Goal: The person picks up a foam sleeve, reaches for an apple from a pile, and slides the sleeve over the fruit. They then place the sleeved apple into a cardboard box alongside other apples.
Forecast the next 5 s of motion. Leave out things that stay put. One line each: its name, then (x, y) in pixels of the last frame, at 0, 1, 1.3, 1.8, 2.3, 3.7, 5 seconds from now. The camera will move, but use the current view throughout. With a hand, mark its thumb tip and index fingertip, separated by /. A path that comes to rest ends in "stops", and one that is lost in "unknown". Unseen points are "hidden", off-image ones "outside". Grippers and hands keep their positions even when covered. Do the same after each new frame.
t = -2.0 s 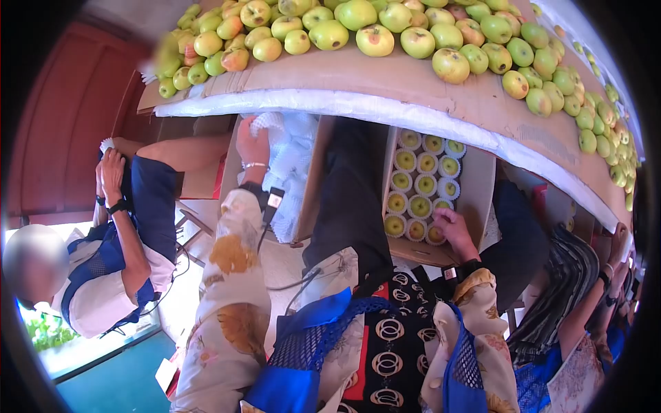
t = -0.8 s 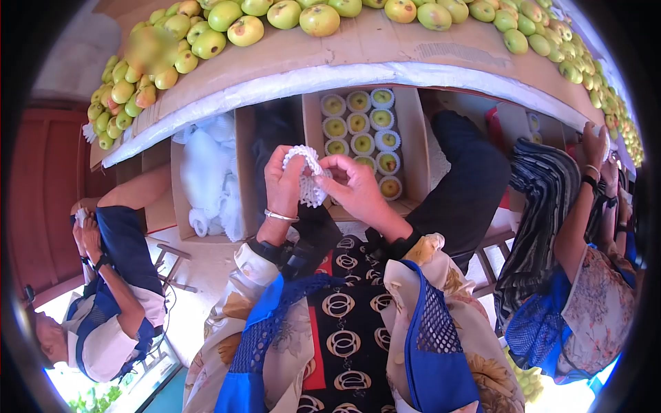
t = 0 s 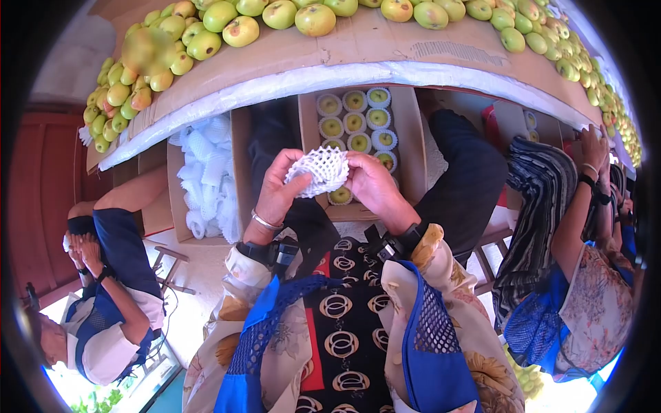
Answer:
white foam net sleeve: (320, 170) (313, 153) (326, 149) (318, 153) (320, 166) (275, 144) (300, 135)
yellow-green apple: hidden hidden hidden hidden hidden outside (424, 83)
left hand: (310, 177)/(311, 158) (308, 168)/(307, 148) (325, 183)/(312, 160) (297, 172)/(286, 156) (296, 174)/(291, 158) (266, 150)/(246, 126) (273, 142)/(267, 129)
right hand: (349, 159)/(337, 157) (360, 143)/(354, 146) (325, 162)/(333, 160) (344, 149)/(343, 143) (344, 148)/(346, 130) (296, 122)/(297, 97) (456, 103)/(421, 67)

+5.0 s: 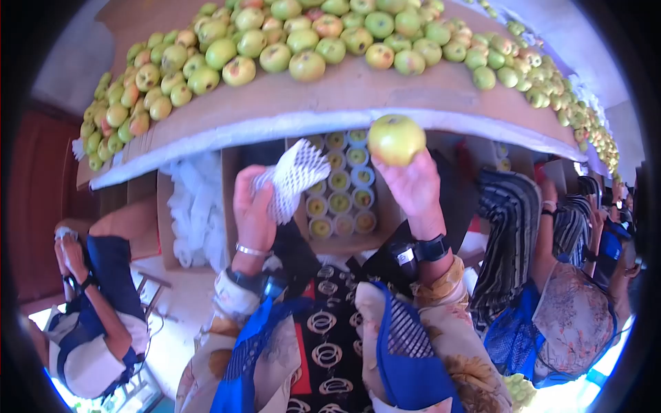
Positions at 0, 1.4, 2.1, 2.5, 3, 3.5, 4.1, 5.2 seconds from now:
white foam net sleeve: (291, 179) (329, 197) (333, 184) (346, 167) (323, 164) (318, 166) (327, 174) (340, 180)
yellow-green apple: (397, 139) (356, 195) (352, 196) (359, 184) (329, 183) (317, 180) (330, 183) (340, 175)
left hand: (268, 183)/(263, 172) (318, 194)/(302, 168) (327, 194)/(327, 188) (352, 202)/(334, 177) (325, 193)/(306, 166) (316, 191)/(298, 168) (325, 188)/(310, 164) (344, 210)/(343, 200)
right hand: (422, 155)/(395, 121) (359, 214)/(364, 176) (339, 216)/(360, 178) (350, 197)/(372, 167) (342, 195)/(349, 174) (338, 202)/(339, 196) (322, 217)/(345, 167) (346, 195)/(347, 167)

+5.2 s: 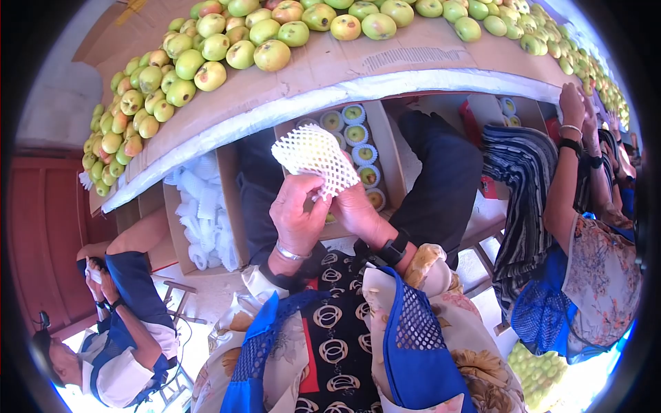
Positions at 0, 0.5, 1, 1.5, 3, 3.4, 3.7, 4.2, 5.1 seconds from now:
white foam net sleeve: (315, 160) (320, 181) (277, 195) (284, 195) (298, 188) (295, 190) (293, 194) (279, 197) (280, 188)
yellow-green apple: (309, 155) (307, 174) (274, 186) (277, 195) (290, 189) (289, 191) (288, 194) (284, 195) (275, 192)
left hand: (324, 191)/(318, 180) (272, 143)/(285, 125) (254, 170)/(273, 158) (257, 175)/(274, 166) (290, 191)/(290, 178) (284, 188)/(286, 178) (266, 176)/(287, 172) (265, 178)/(283, 169) (250, 177)/(271, 168)
right hand: (323, 175)/(325, 145) (324, 187)/(320, 158) (326, 175)/(327, 148) (296, 209)/(295, 176) (304, 191)/(301, 168) (302, 191)/(298, 170) (297, 197)/(291, 175) (290, 203)/(284, 178) (288, 214)/(294, 203)

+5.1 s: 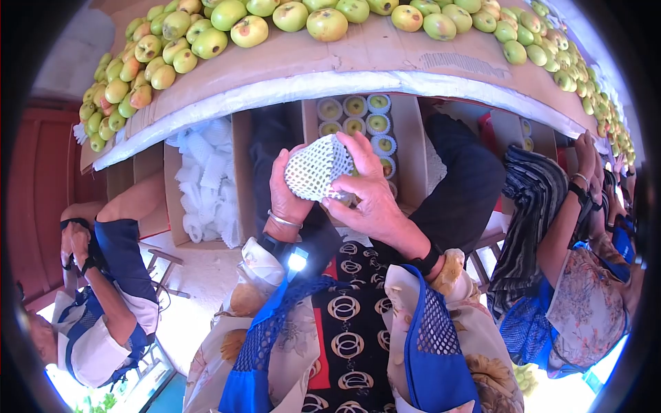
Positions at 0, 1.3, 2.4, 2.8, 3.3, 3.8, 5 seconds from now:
white foam net sleeve: (319, 169) (328, 178) (323, 191) (306, 180) (313, 177) (295, 176) (329, 179)
yellow-green apple: (313, 173) (322, 179) (325, 196) (308, 173) (311, 173) (299, 167) (329, 175)
left hand: (282, 151)/(307, 145) (296, 156)/(315, 152) (311, 169)/(326, 158) (279, 155)/(312, 144) (288, 155)/(305, 155) (266, 155)/(291, 143) (307, 154)/(329, 151)
right hand: (331, 201)/(337, 189) (339, 182)/(341, 170) (334, 185)/(336, 166) (344, 178)/(339, 166) (327, 188)/(329, 170) (328, 215)/(331, 204) (326, 205)/(335, 144)

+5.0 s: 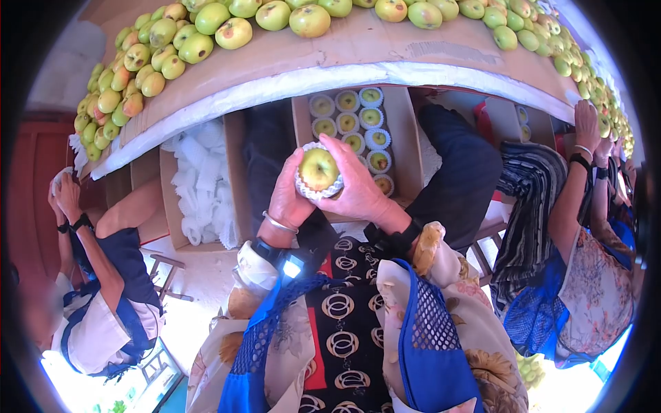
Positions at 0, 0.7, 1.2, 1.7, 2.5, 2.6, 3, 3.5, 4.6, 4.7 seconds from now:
white foam net sleeve: (318, 173) (307, 181) (309, 172) (331, 179) (321, 162) (324, 149) (330, 112) hidden (319, 103) (319, 103)
yellow-green apple: (318, 169) (309, 178) (308, 171) (330, 177) (319, 161) (321, 147) (325, 110) hidden (319, 99) (319, 99)
left hand: (295, 150)/(318, 146) (291, 168)/(311, 161) (284, 166)/(305, 153) (317, 171)/(320, 161) (310, 159)/(303, 152) (305, 148)/(295, 147) (248, 164)/(249, 149) (241, 159)/(244, 145) (210, 185)/(204, 180) (215, 203)/(203, 196)
right hand: (317, 200)/(322, 137) (299, 198)/(305, 157) (326, 175)/(324, 169) (335, 176)/(329, 163) (329, 163)/(333, 157) (331, 148)/(335, 145) (334, 105)/(339, 106) (327, 98)/(332, 100) (345, 135)/(346, 135) (346, 148)/(345, 146)

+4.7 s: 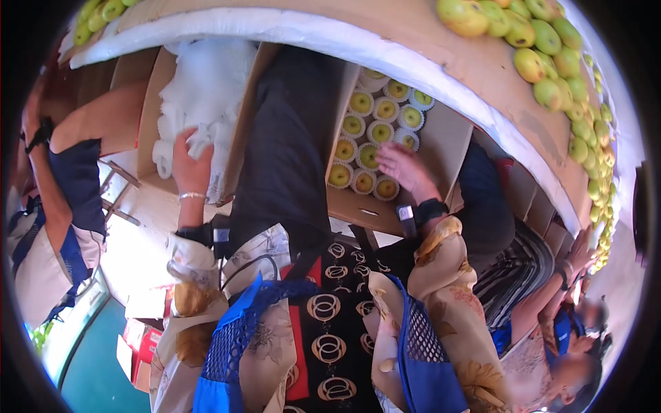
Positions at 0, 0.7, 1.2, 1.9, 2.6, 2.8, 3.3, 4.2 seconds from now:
white foam net sleeve: (198, 140) (177, 153) (386, 219) (383, 226) (369, 207) (365, 191) (363, 174) (378, 180)
left hand: (209, 145)/(197, 131) (193, 158)/(186, 150) (381, 211)/(373, 196) (381, 249)/(396, 179) (361, 192)/(375, 163) (365, 210)/(367, 145) (342, 189)/(345, 139) (363, 175)/(365, 153)
right hand: (387, 146)/(384, 141) (393, 164)/(389, 153) (408, 228)/(423, 193) (422, 205)/(416, 189) (393, 204)/(382, 181) (376, 209)/(364, 190) (400, 186)/(398, 161) (389, 193)/(399, 169)

